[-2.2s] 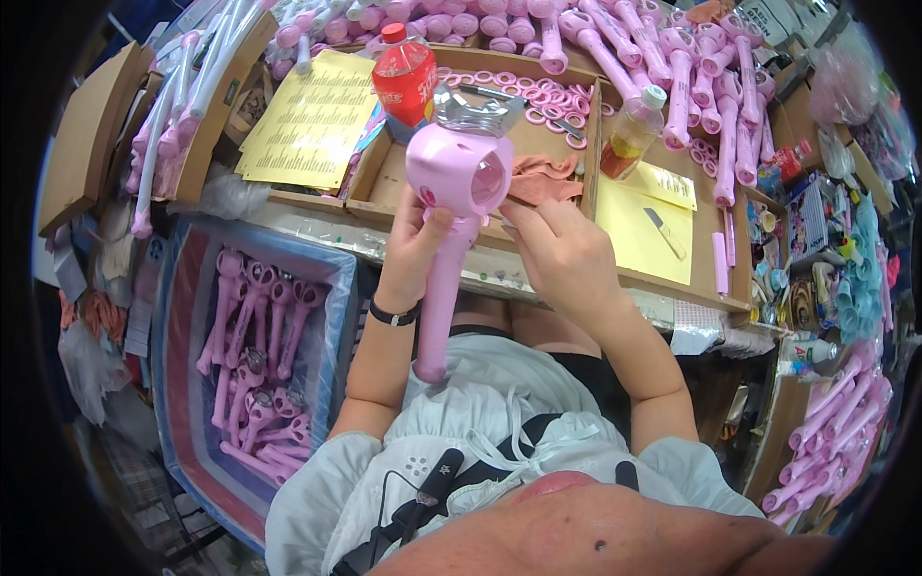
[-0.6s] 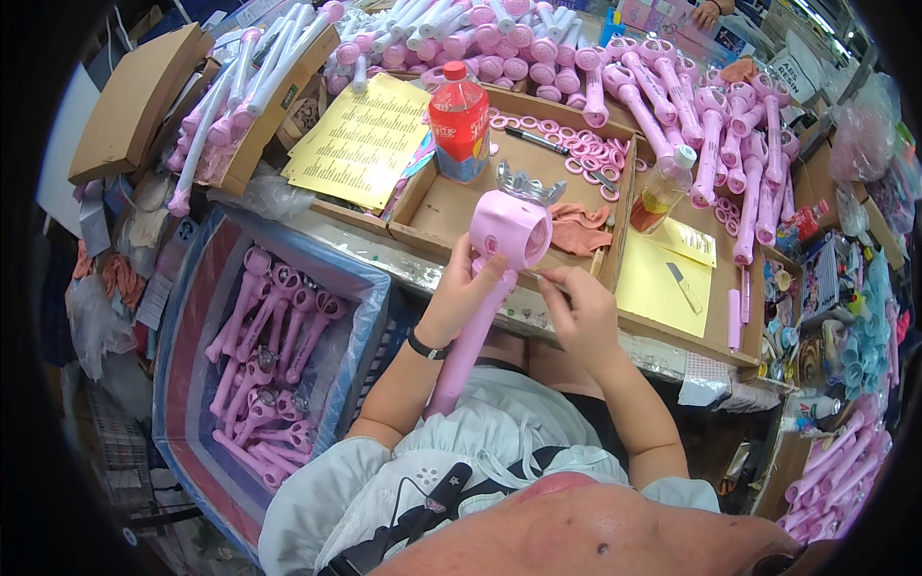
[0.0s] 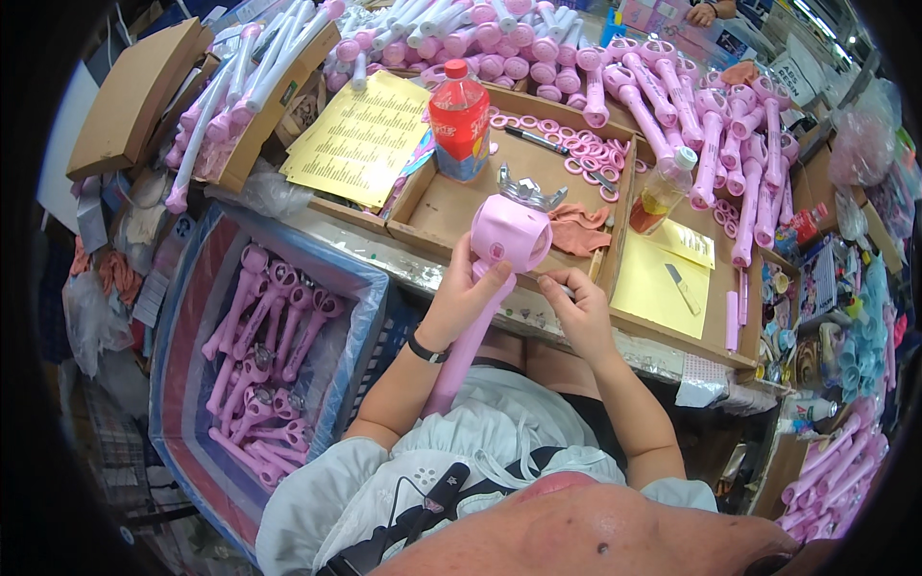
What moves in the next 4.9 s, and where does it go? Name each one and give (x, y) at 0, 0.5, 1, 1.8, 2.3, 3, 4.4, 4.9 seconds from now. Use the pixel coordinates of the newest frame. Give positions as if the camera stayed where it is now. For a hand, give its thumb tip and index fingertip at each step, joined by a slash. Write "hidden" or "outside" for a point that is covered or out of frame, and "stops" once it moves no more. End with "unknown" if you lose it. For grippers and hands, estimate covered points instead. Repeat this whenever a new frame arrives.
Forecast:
thin metal pick: (537, 278) (535, 279) (533, 280) (536, 284) (530, 293) (628, 300) (617, 313) (617, 313)
left hand: (508, 263)/(493, 233) (507, 265)/(490, 234) (504, 267)/(486, 235) (506, 277)/(460, 216) (519, 293)/(467, 220) (494, 274)/(483, 246) (511, 287)/(490, 248) (510, 286)/(490, 246)
right hand: (544, 284)/(542, 284) (543, 284)/(547, 280) (540, 288)/(542, 280) (539, 286)/(542, 288) (529, 299)/(536, 293) (637, 302)/(639, 298) (680, 290)/(690, 291) (680, 289)/(688, 291)

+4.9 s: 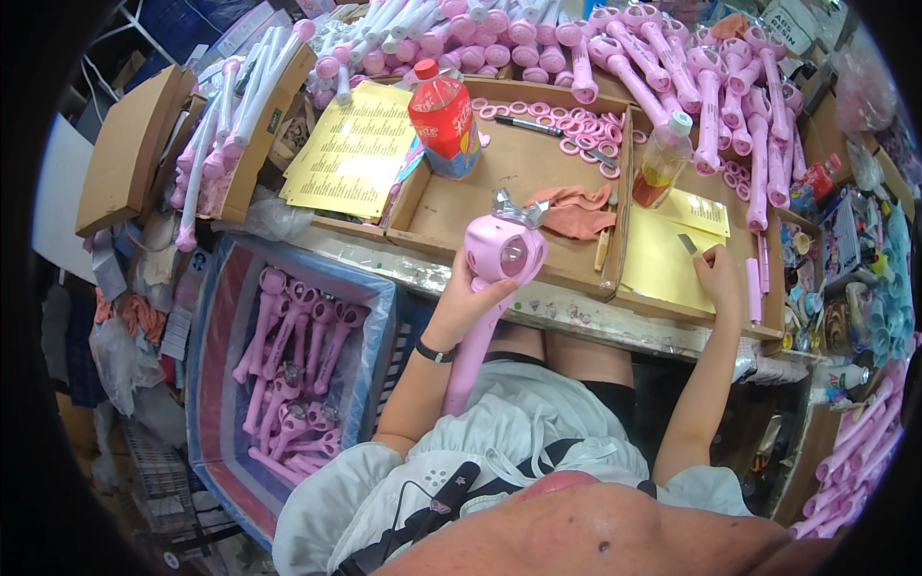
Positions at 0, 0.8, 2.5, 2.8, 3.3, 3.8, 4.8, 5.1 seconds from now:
pink toy wand with silver crown: (490, 295) (489, 296) (512, 283) stops
small knife with pale handle: (694, 252) (694, 253) (555, 250) (547, 259) (559, 251) (551, 260) (668, 254) (668, 254)
left hand: (513, 281)/(490, 242) (512, 284)/(491, 242) (546, 292)/(492, 216) (547, 291)/(491, 217) (546, 291)/(490, 216) (548, 290)/(488, 216) (546, 289)/(487, 218) (545, 307)/(491, 231)
right hand: (697, 261)/(706, 262) (696, 261)/(706, 262) (559, 271)/(569, 261) (552, 278)/(561, 270) (562, 270)/(575, 261) (553, 280)/(564, 270) (648, 246)/(675, 225) (556, 224)/(570, 188)

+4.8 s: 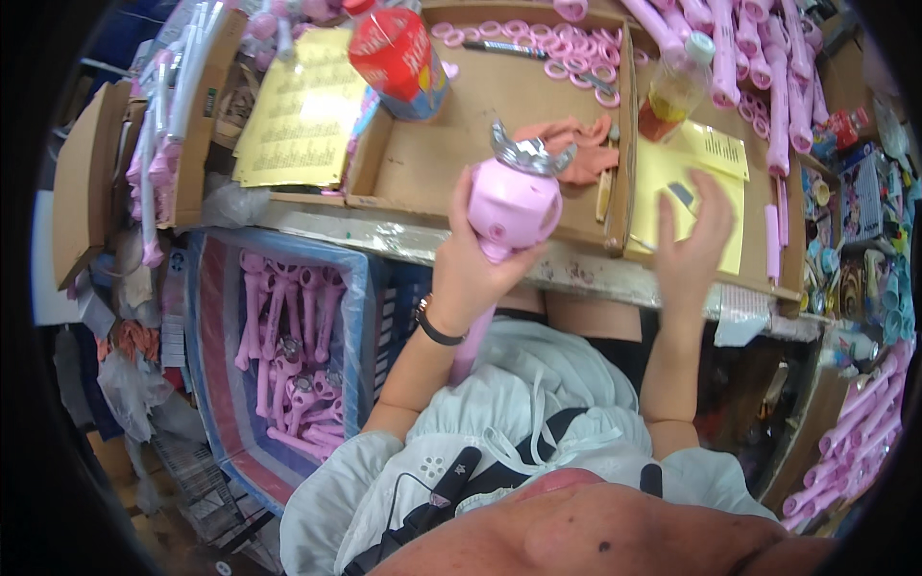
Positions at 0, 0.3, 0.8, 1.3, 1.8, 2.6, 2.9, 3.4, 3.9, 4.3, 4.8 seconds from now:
pink toy wand with silver crown: (498, 245) (501, 251) (640, 227) (691, 324) (703, 289) (691, 284) (693, 279) (696, 277) (688, 279) (687, 276) (706, 282)
left hand: (540, 250)/(460, 171) (540, 272)/(466, 188) (500, 328)/(503, 168) unknown
right hand: (661, 197)/(694, 173) (547, 177)/(563, 131) (571, 305)/(577, 278) (622, 329)/(633, 309) (614, 319)/(623, 300) (618, 319)/(619, 321) (613, 322)/(613, 323) (617, 318)/(620, 322) (607, 321)/(623, 302) (606, 318)/(623, 299) (617, 313)/(634, 295)

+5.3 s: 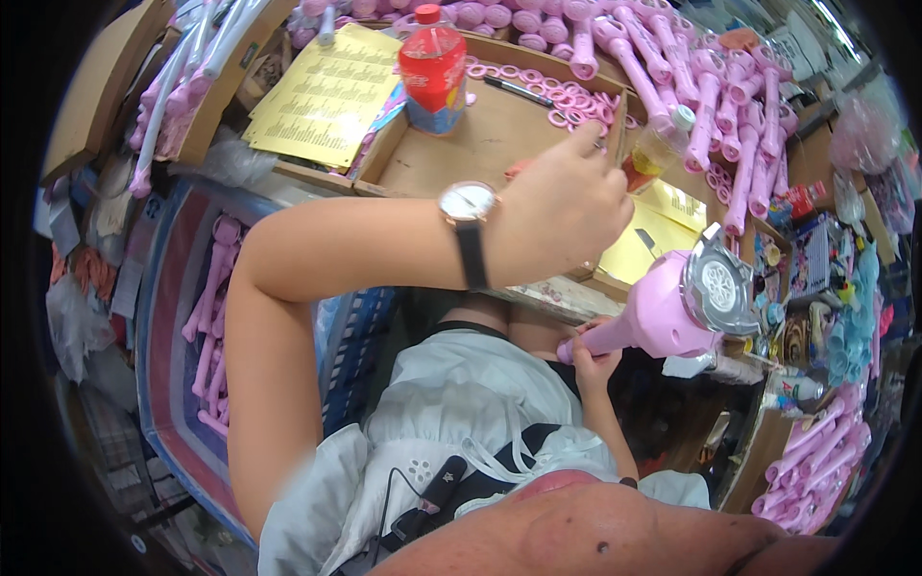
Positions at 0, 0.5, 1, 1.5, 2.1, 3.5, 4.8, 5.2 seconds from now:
pink toy wand with silver crown: (655, 314) (648, 301) (640, 289) (495, 204) (508, 211) (505, 214) (510, 232) (487, 204)
left hand: (607, 221)/(600, 198) outside outside/(370, 374) (521, 242)/(523, 200) (478, 211)/(526, 198) (481, 168)/(451, 130) (458, 166)/(534, 163) (443, 158)/(499, 163)
right hand: (573, 337)/(592, 322) (567, 338)/(582, 323) (572, 337)/(593, 320) (510, 331)/(535, 287) (498, 352)/(519, 318) (520, 343)/(543, 301) (576, 299)/(505, 311) (508, 359)/(539, 306)

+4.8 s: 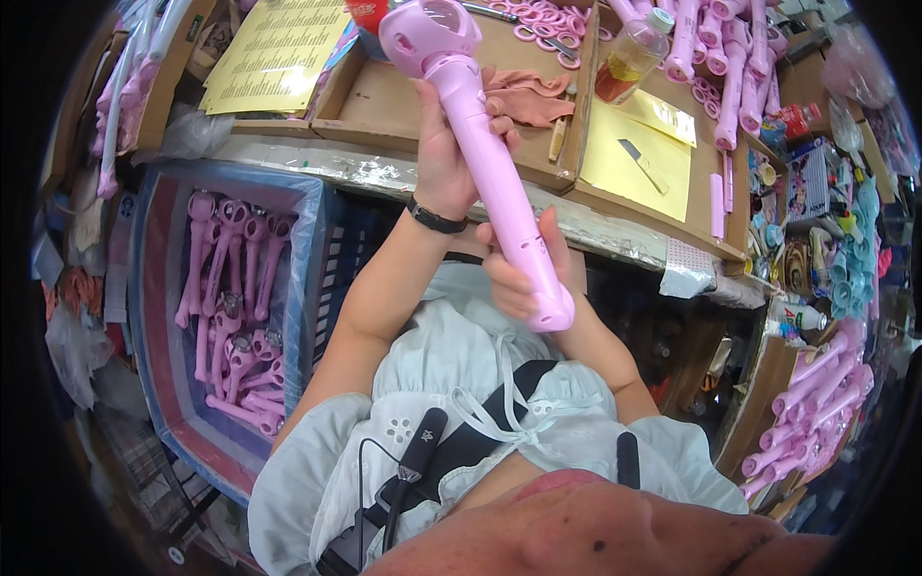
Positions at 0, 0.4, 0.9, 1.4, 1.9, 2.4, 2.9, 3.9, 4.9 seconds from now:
pink toy wand with silver crown: (475, 144) (451, 121) (448, 130) (457, 163) (464, 157) (462, 160) (450, 165) (447, 152) (439, 149)
clear printed label sticker: hidden hidden hidden hidden hidden hidden (671, 121) (548, 151) (540, 146)
left hand: (412, 83)/(496, 71) (395, 78)/(460, 77) (369, 84)/(451, 62) (392, 115)/(463, 101) (415, 122)/(460, 111) (412, 127)/(459, 111) (360, 146)/(415, 97) (347, 190)/(388, 121) (337, 181)/(389, 120)
right hand: (557, 211)/(477, 229) (492, 285)/(520, 225) (538, 272)/(492, 259) (582, 257)/(572, 243) (654, 121)/(663, 100) (661, 114)/(662, 100) (679, 110)/(679, 106) (576, 142)/(583, 134) (565, 139)/(573, 134)

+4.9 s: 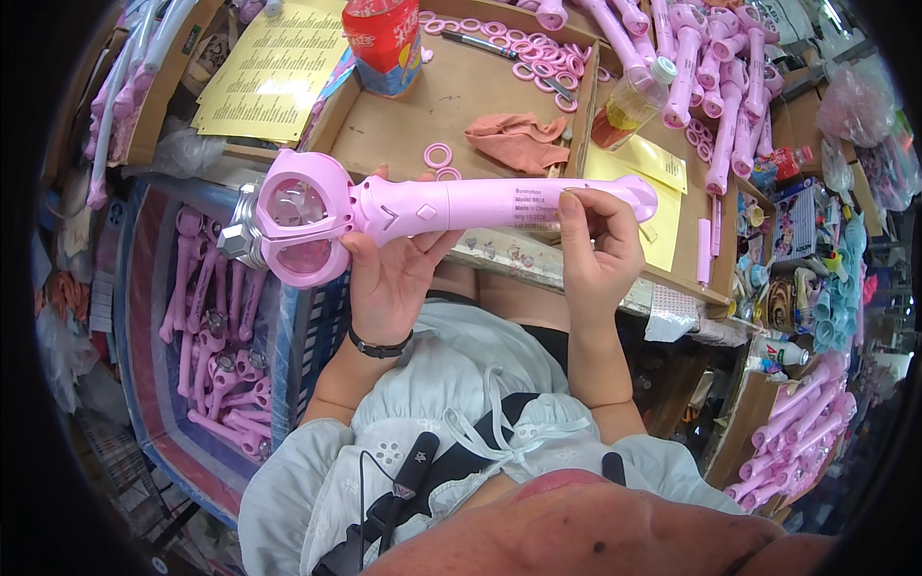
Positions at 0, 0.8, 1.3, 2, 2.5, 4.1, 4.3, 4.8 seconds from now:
pink toy wand with silver crown: (435, 206) (382, 190) (466, 65) (483, 86) (455, 133) hidden hidden hidden
clear printed label sticker: (536, 206) (495, 209) (495, 200) (495, 189) (473, 235) hidden hidden hidden
left hand: (331, 236)/(384, 166) (293, 230)/(340, 134) (471, 117)/(463, 76) (449, 146)/(505, 159) (462, 147)/(476, 128) (449, 204)/(449, 185) (323, 295)/(317, 284) (215, 285)/(206, 284)
right hand: (562, 201)/(569, 195) (574, 212)/(616, 165) (470, 218)/(503, 180) (466, 256)/(488, 218) (458, 283)/(478, 248) (694, 21)/(700, 17) (699, 36)/(698, 25) (263, 323)/(273, 303)

